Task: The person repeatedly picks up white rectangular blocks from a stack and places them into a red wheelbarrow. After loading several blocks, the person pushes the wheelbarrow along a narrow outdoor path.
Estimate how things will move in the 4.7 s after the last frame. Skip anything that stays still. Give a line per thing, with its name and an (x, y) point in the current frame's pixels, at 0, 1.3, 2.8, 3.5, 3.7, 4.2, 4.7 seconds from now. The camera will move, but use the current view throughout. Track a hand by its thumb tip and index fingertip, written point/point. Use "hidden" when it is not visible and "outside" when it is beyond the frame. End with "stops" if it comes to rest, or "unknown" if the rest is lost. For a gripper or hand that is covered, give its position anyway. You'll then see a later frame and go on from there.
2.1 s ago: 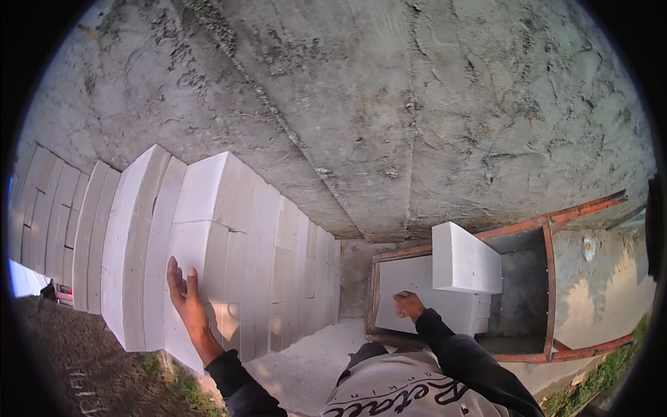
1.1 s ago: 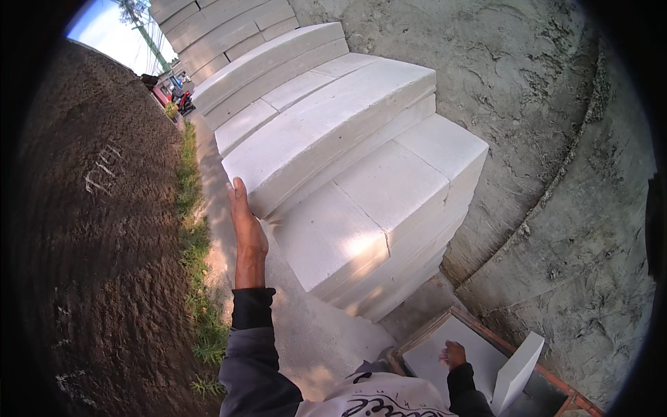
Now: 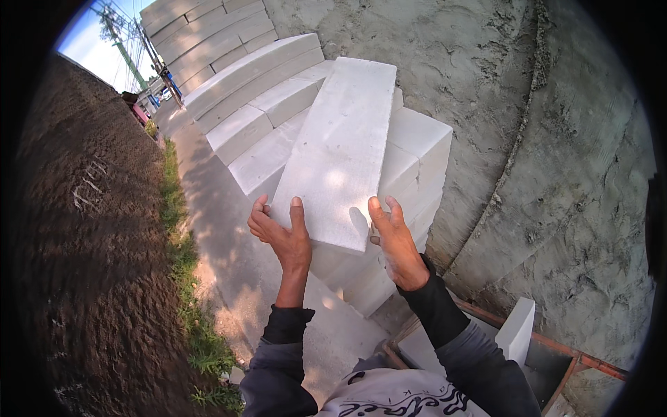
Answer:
white rectangular block: (339, 148) (416, 238) (496, 408) (510, 391) (522, 372) (527, 350) (528, 344)
left hand: (297, 201)/(265, 198) (391, 255)/(399, 249) (513, 390)/(504, 393) (536, 372)/(522, 373) (541, 322)/(532, 336) (512, 307)/(499, 309) (509, 311)/(498, 310)
right hand: (373, 202)/(387, 205) (469, 311)/(456, 294) outside outside/(493, 410) (522, 396)/(513, 385) (525, 352)/(505, 349) (502, 362)/(490, 363)

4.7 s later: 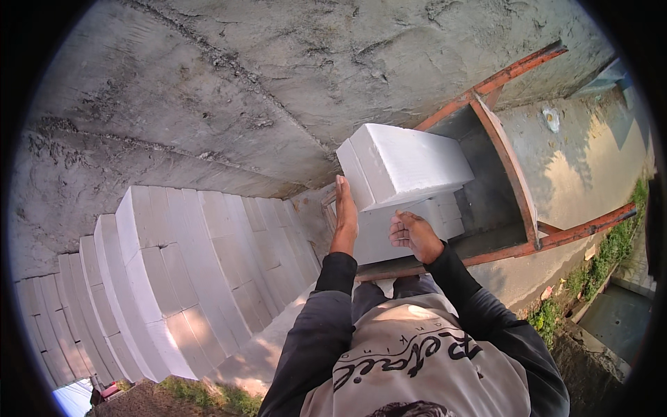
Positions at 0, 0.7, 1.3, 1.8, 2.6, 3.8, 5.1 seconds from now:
white rectangular block: (123, 297) (123, 297) (123, 297) (117, 353) (158, 292) (145, 292) (335, 276)
left hand: (341, 178)/(343, 179) (180, 388)/(174, 392) (141, 382)/(141, 368) (148, 383)/(149, 375) (190, 372)/(180, 369) (90, 330)/(109, 323) (165, 288)/(185, 277)
right hand: (401, 211)/(395, 223) (287, 274)/(293, 279) (308, 270)/(314, 273) (270, 290)/(275, 290) (169, 290)/(185, 276) (198, 244)/(196, 228) (476, 232)/(465, 230)

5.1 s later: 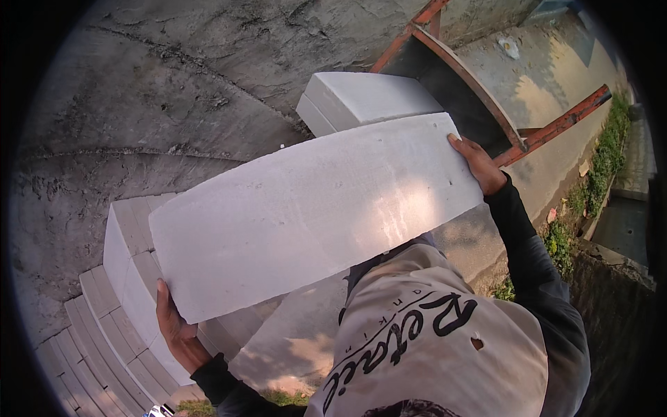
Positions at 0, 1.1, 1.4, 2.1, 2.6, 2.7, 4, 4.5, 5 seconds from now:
white rectangular block: (318, 214) (370, 199) (378, 191) (401, 163) (401, 166) (376, 167) stops
left hand: (157, 280)/(177, 268) (306, 236)/(301, 239) (339, 211)/(323, 222) (373, 175)/(354, 189) (342, 191)/(338, 201) (315, 218)/(313, 219) (168, 386)/(174, 391) (182, 370)/(182, 378) (167, 395)/(170, 401)
right hand: (451, 137)/(443, 145) (428, 142)/(431, 147) (426, 151)/(436, 149) (421, 155)/(428, 154) (426, 155)/(430, 153) (414, 154)/(417, 152) (200, 344)/(188, 343) (199, 346)/(188, 346) (198, 336)/(188, 337)

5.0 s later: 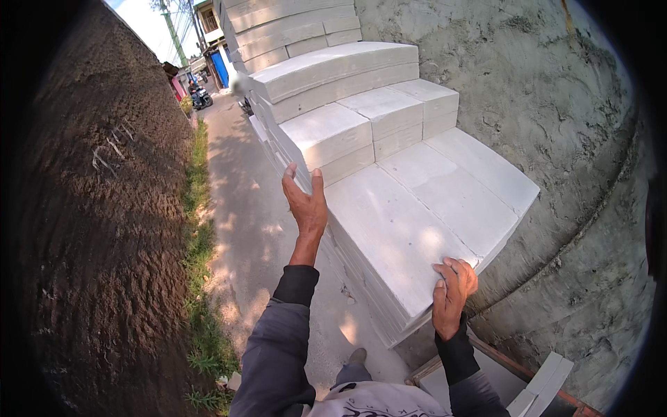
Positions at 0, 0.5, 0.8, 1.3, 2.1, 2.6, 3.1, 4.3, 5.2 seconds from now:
white rectangular block: (331, 64) (331, 64) (334, 65) (333, 71) (330, 76) (349, 84) (389, 131) (463, 267) outside
left hand: (318, 172)/(293, 166) (262, 67)/(249, 69) (256, 64)/(260, 63) (271, 65)/(273, 61) (306, 132)/(292, 124) (280, 146)/(282, 139) (276, 136)/(280, 135) (500, 168)/(496, 173) outside
right hand: (440, 287)/(438, 270) (445, 294)/(445, 278) (442, 294)/(442, 282) (447, 283)/(448, 267) (311, 61)/(322, 75) (351, 70)/(365, 82) (402, 149)/(405, 154) (486, 360)/(500, 328) outside

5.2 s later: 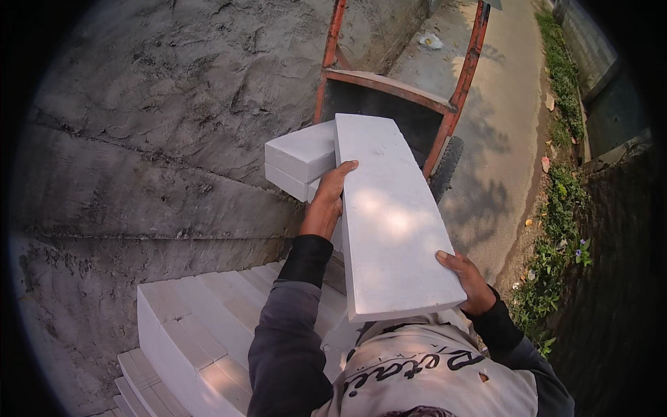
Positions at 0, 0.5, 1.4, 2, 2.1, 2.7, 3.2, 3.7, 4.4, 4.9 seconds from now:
white rectangular block: (391, 214) (383, 212) (370, 219) (353, 180) (341, 186) stops
left hand: (356, 162)/(362, 164) (367, 161)/(370, 168) (340, 169)/(345, 176) (292, 242)/(300, 239) (302, 241)/(306, 240) (267, 300)/(258, 293) outside outside outside outside
right hand: (442, 256)/(429, 251) (433, 256)/(416, 259) (411, 240)/(392, 249) (377, 189)/(371, 200) (379, 197)/(384, 212) (329, 257)/(335, 261) (241, 370)/(231, 364) (231, 410)/(216, 404) stops

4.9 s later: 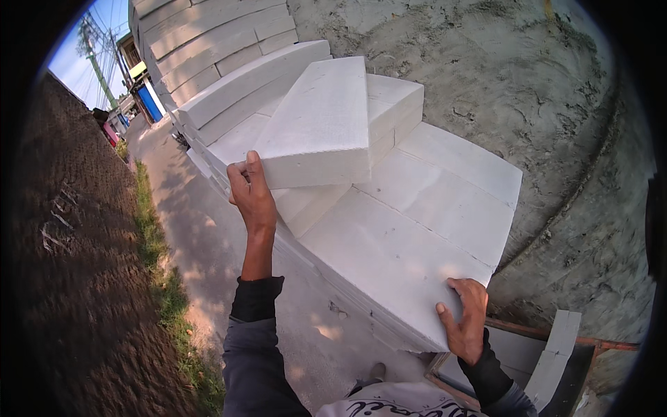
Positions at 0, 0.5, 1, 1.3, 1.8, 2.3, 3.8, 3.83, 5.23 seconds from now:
white rectangular block: (318, 123) (342, 122) (369, 143) (394, 184) (404, 232) (505, 304) (561, 396) (561, 395) (576, 342)
left hand: (251, 154)/(255, 168) (246, 169)/(264, 158) (237, 165)/(252, 157) (291, 180)/(308, 181) (358, 146)/(364, 144) (562, 234)/(546, 222) (557, 372)/(547, 358) (554, 370)/(544, 357) (506, 349)/(492, 340)
right hand: (442, 309)/(454, 284) (384, 111)/(393, 133) (431, 161)/(426, 163) (482, 247)/(465, 224) (495, 330)/(481, 287) (531, 416)/(537, 373) outside/(547, 415) outside/(548, 413) (582, 360)/(568, 366)

